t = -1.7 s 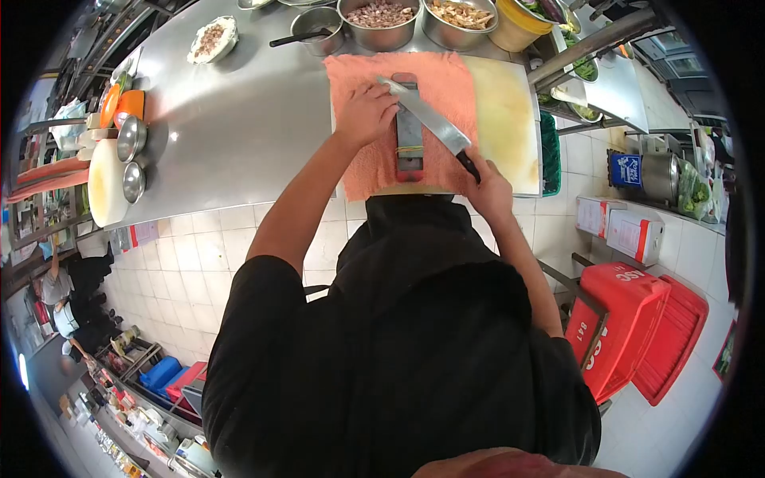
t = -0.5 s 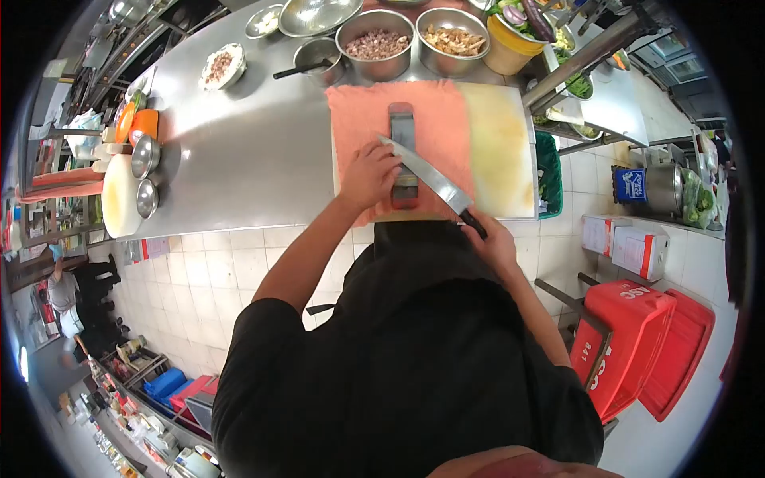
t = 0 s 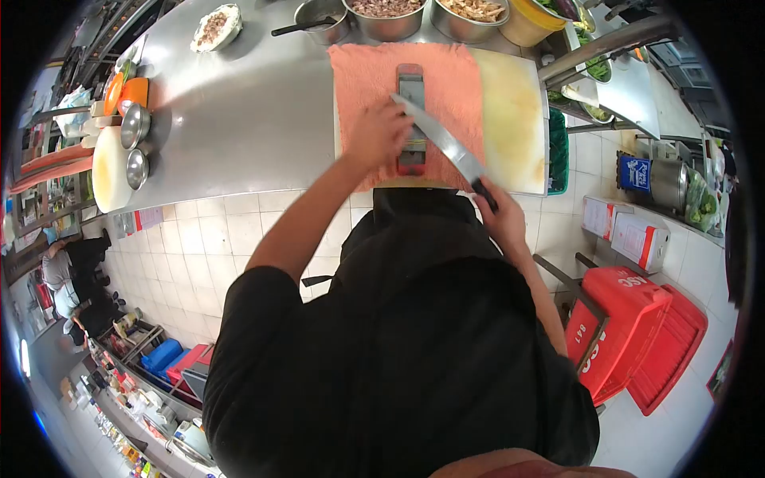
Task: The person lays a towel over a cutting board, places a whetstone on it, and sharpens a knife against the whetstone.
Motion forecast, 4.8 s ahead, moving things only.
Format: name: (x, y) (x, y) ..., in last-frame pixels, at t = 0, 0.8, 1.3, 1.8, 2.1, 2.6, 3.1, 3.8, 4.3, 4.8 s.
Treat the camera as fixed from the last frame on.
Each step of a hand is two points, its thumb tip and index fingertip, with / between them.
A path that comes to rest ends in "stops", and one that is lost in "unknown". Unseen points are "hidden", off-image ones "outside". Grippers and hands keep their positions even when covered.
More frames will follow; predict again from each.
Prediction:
chef's knife with black handle: (453, 148) (463, 160) (459, 147) (433, 107) (440, 139) (438, 142) (424, 132) (397, 109) (401, 123) (406, 130)
left hand: (405, 132)/(410, 120) (423, 144)/(428, 131) (418, 127)/(421, 115) (390, 97)/(392, 86) (398, 127)/(398, 115) (393, 131)/(392, 121) (377, 128)/(375, 118) (349, 116)/(344, 104) (348, 138)/(344, 126) (353, 144)/(349, 130)
right hand: (476, 199)/(483, 180) (487, 213)/(495, 192) (481, 198)/(488, 177) (461, 151)/(466, 134) (469, 185)/(475, 169) (467, 183)/(472, 165) (460, 171)/(462, 154) (440, 132)/(434, 116) (447, 144)/(440, 127) (450, 151)/(443, 134)

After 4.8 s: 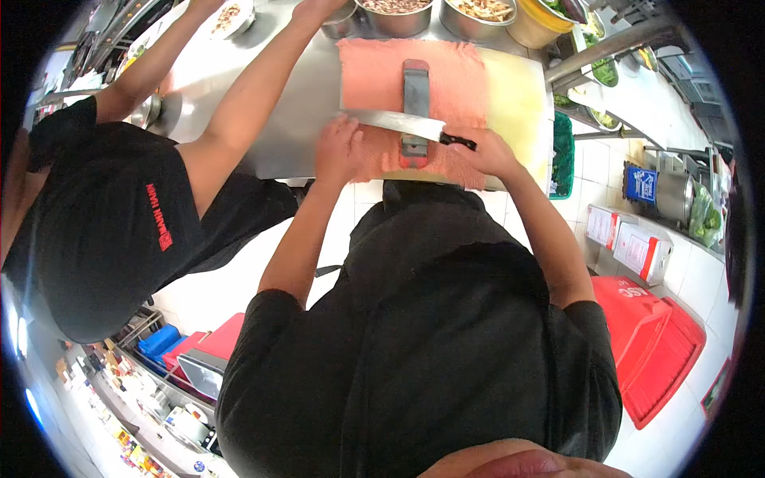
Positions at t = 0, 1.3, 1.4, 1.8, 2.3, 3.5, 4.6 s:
chef's knife with black handle: (410, 124) (452, 132) (458, 149) (464, 146) (470, 153) (424, 104) (423, 94)
left hand: (357, 135)/(354, 122) (406, 121)/(408, 109) (412, 132)/(415, 120) (422, 132)/(424, 119) (425, 133)/(431, 121) (376, 98)/(377, 86) (376, 87)/(377, 76)
right hand: (452, 146)/(446, 129) (481, 178)/(486, 160) (484, 193)/(489, 176) (488, 201)/(495, 183) (494, 209)/(501, 190) (457, 141)/(461, 124) (455, 131)/(459, 115)

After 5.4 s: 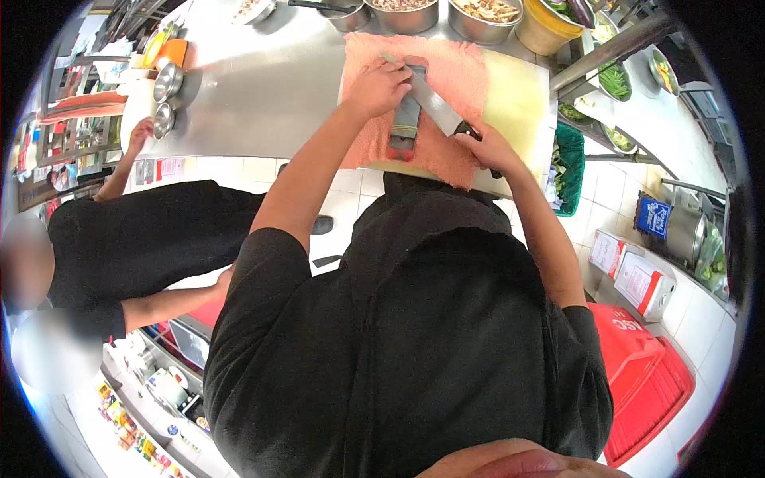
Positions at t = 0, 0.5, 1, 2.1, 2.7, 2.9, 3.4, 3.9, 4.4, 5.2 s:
chef's knife with black handle: (439, 111) (436, 113) (424, 106) (412, 83) (411, 83) (413, 93) (438, 125) (446, 139) (451, 134) (434, 109)
left hand: (406, 89)/(408, 75) (411, 97)/(411, 85) (402, 95)/(399, 83) (395, 74)/(389, 57) (395, 77)/(390, 61) (401, 89)/(393, 72) (426, 124)/(419, 105) (436, 136)/(430, 113) (440, 132)/(436, 112) (422, 104)/(417, 89)
right hand: (456, 137)/(458, 127) (459, 145)/(460, 124) (449, 137)/(453, 118) (425, 101)/(433, 86) (422, 99)/(425, 84) (429, 118)/(436, 104) (457, 158)/(474, 157) (465, 177)/(471, 149) (467, 172)/(473, 145) (452, 140)/(457, 122)

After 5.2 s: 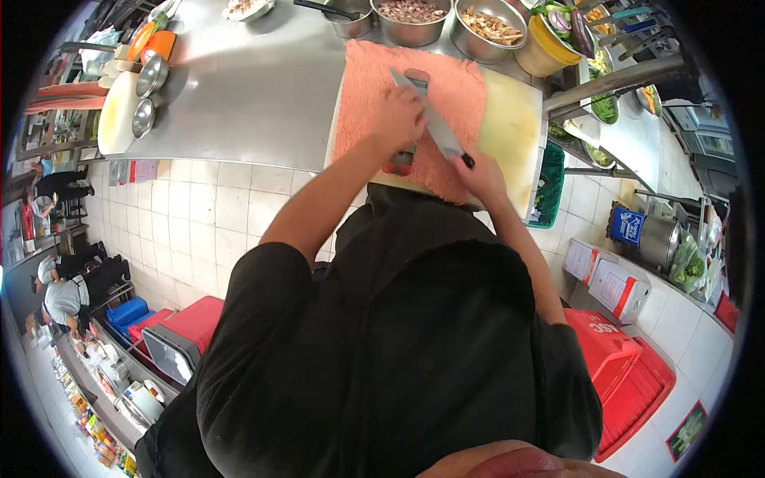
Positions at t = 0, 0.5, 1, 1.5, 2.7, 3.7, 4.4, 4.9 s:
chef's knife with black handle: (436, 125) (419, 101) (405, 91) (405, 94) (421, 116) (431, 129) (449, 171) (500, 198)
left hand: (425, 120)/(421, 105) (402, 91)/(399, 80) (392, 85)/(386, 75) (392, 90)/(385, 81) (403, 103)/(404, 92) (411, 114)/(408, 107) (369, 125)/(370, 105) (368, 123)/(368, 103)
right hand: (452, 157)/(457, 140) (434, 125)/(439, 112) (423, 117)/(427, 98) (420, 123)/(425, 101) (433, 144)/(440, 130) (446, 152)/(452, 128) (446, 213)/(463, 195) (475, 249)/(495, 234)

